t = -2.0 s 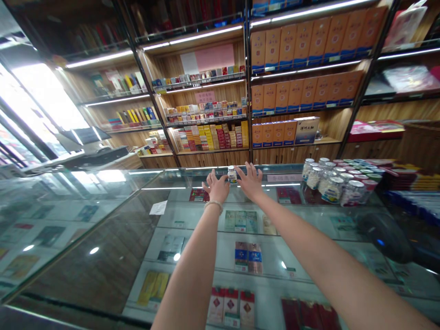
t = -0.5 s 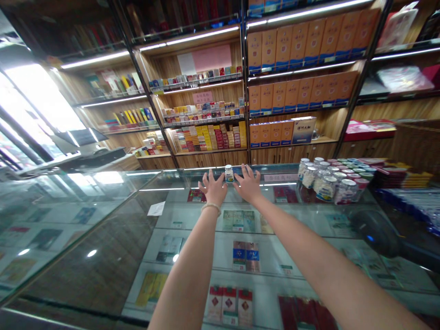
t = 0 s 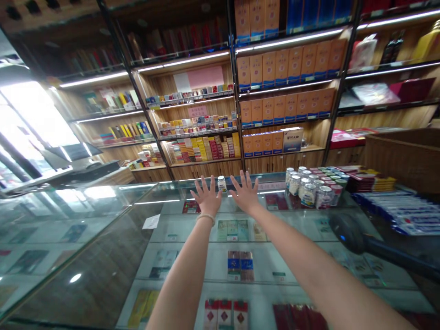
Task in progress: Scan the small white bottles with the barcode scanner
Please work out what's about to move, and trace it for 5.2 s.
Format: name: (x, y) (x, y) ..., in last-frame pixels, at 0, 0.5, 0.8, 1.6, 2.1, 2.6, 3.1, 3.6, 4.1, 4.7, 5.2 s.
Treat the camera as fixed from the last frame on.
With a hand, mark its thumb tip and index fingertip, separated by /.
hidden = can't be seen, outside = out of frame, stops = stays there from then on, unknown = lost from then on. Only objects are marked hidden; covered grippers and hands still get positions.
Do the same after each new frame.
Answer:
left hand: (221, 191)/(212, 178) (220, 172)/(210, 158) (242, 172)/(231, 157) (296, 191)/(287, 173) (298, 203)/(290, 187) (300, 205)/(294, 189) (298, 206)/(292, 190) (298, 207)/(292, 192) (298, 207)/(291, 192) (307, 210)/(295, 194) (302, 204)/(294, 193)
right hand: (231, 192)/(231, 177) (257, 177)/(255, 163) (289, 173)/(284, 158) (337, 185)/(330, 167) (336, 194)/(328, 179) (330, 191)/(321, 178) (316, 188)/(307, 178) (309, 192)/(306, 186) (309, 193)/(308, 187) (303, 177)/(311, 180) (311, 180)/(317, 188)

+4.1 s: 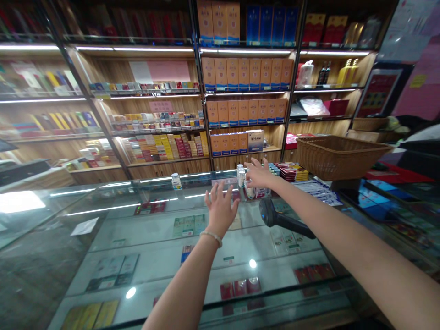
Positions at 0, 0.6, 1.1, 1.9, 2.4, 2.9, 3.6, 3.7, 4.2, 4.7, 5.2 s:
black handheld barcode scanner: (279, 218) (279, 218) (279, 218) (279, 218) (279, 218) (281, 213) (271, 202) (268, 206) (270, 205) (271, 203) (272, 201)
small white bottle: (250, 187) (241, 186) (240, 189) (245, 192) (241, 192) (238, 191) (235, 191) stops
right hand: (248, 187)/(249, 183) (239, 174)/(248, 176) (245, 176)/(252, 183) (251, 179)/(256, 188) (266, 211)/(270, 188) (277, 223)/(277, 212) (263, 216)/(258, 208) (263, 220)/(257, 210) (264, 219)/(261, 215) (266, 217)/(261, 210) (271, 212)/(270, 201)

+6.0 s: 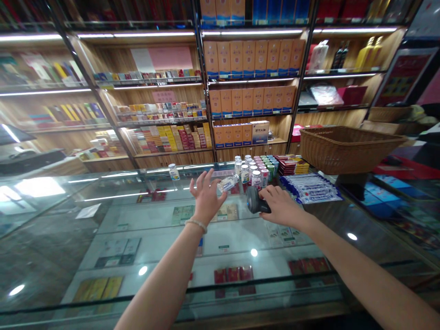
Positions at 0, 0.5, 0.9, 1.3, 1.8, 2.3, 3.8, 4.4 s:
small white bottle: (226, 184) (227, 180) (227, 180) (233, 182) (229, 186) (228, 186) (189, 200) (187, 198)
left hand: (223, 191)/(221, 183) (223, 189)/(220, 180) (224, 188)/(219, 180) (231, 191)/(222, 178) (230, 196)/(226, 189) (230, 196)/(223, 192) (195, 209)/(185, 206) (182, 206)/(181, 205)
right hand: (262, 214)/(261, 200) (246, 173)/(248, 170) (232, 169)/(236, 173) (236, 178)/(236, 174) (235, 180)/(231, 172) (235, 179)/(232, 176) (195, 195)/(189, 191) (196, 202)/(188, 188)

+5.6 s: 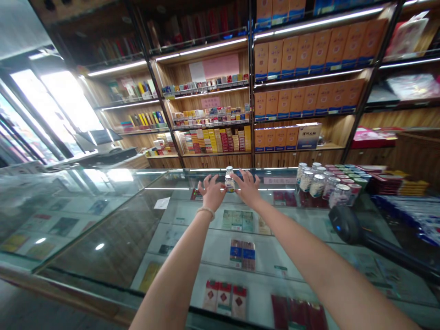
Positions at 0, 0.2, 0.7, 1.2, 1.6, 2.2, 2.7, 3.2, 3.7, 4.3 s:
left hand: (225, 189)/(226, 189) (224, 189)/(225, 188) (226, 190)/(225, 186) (225, 191)/(227, 188) (224, 191)/(226, 188) (226, 193)/(226, 188) (225, 191)/(225, 185) (225, 192)/(225, 184) (225, 189)/(216, 176) (223, 183)/(218, 170)
right hand: (237, 189)/(231, 175) (236, 188)/(230, 175) (236, 191)/(237, 181) (235, 195)/(233, 188) (235, 193)/(234, 188) (234, 194)/(233, 188) (232, 191)/(232, 185) (232, 190)/(233, 184) (233, 187)/(237, 177) (234, 186)/(233, 172)

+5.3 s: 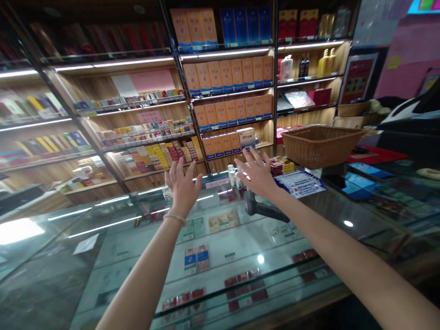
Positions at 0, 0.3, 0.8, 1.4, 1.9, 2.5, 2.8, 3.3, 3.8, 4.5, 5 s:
small white bottle: (239, 183) (239, 183) (239, 183) (239, 183) (239, 183) (239, 183) (238, 182) (229, 187) (230, 189) (226, 189) (223, 188)
left hand: (200, 175)/(195, 163) (214, 180)/(209, 170) (218, 192)/(214, 181) (219, 194)/(216, 183) (218, 197)/(216, 186) (220, 199)/(216, 187) (220, 198)/(216, 187) (230, 202)/(221, 191) (231, 199)/(227, 199) (228, 198)/(226, 198) (226, 198)/(224, 199)
right hand: (239, 173)/(235, 161) (255, 174)/(252, 164) (255, 181)/(252, 172) (257, 181)/(254, 173) (240, 178)/(239, 170) (239, 179)/(239, 176) (238, 180)/(239, 177) (223, 183)/(230, 178) (223, 184)/(228, 180) (234, 187)/(233, 170) (253, 221)/(258, 193)

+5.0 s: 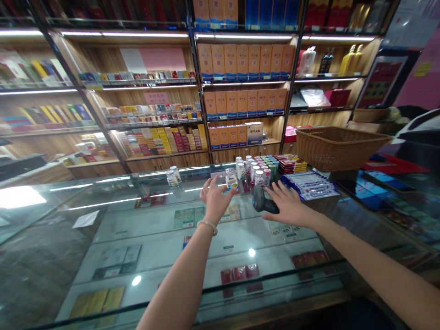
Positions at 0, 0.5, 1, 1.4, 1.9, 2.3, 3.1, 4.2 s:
black handheld barcode scanner: (267, 204) (267, 202) (270, 169) (262, 182) (258, 188) (267, 176) (269, 173) (273, 208)
small white bottle: (231, 179) (231, 179) (230, 178) (230, 180) (228, 179) (235, 181) (240, 187) (233, 181)
left hand: (233, 189)/(231, 190) (233, 189)/(230, 190) (232, 188)/(229, 188) (233, 189)/(229, 188) (231, 189)/(227, 188) (237, 191)/(238, 190) (241, 197)/(240, 196) (236, 190)/(234, 188)
right hand: (260, 216)/(266, 189) (266, 213)/(266, 200) (266, 181)/(268, 171) (258, 195)/(255, 189) (256, 203)/(253, 198) (260, 188)/(260, 185) (262, 188)/(262, 181) (261, 183)/(261, 176)

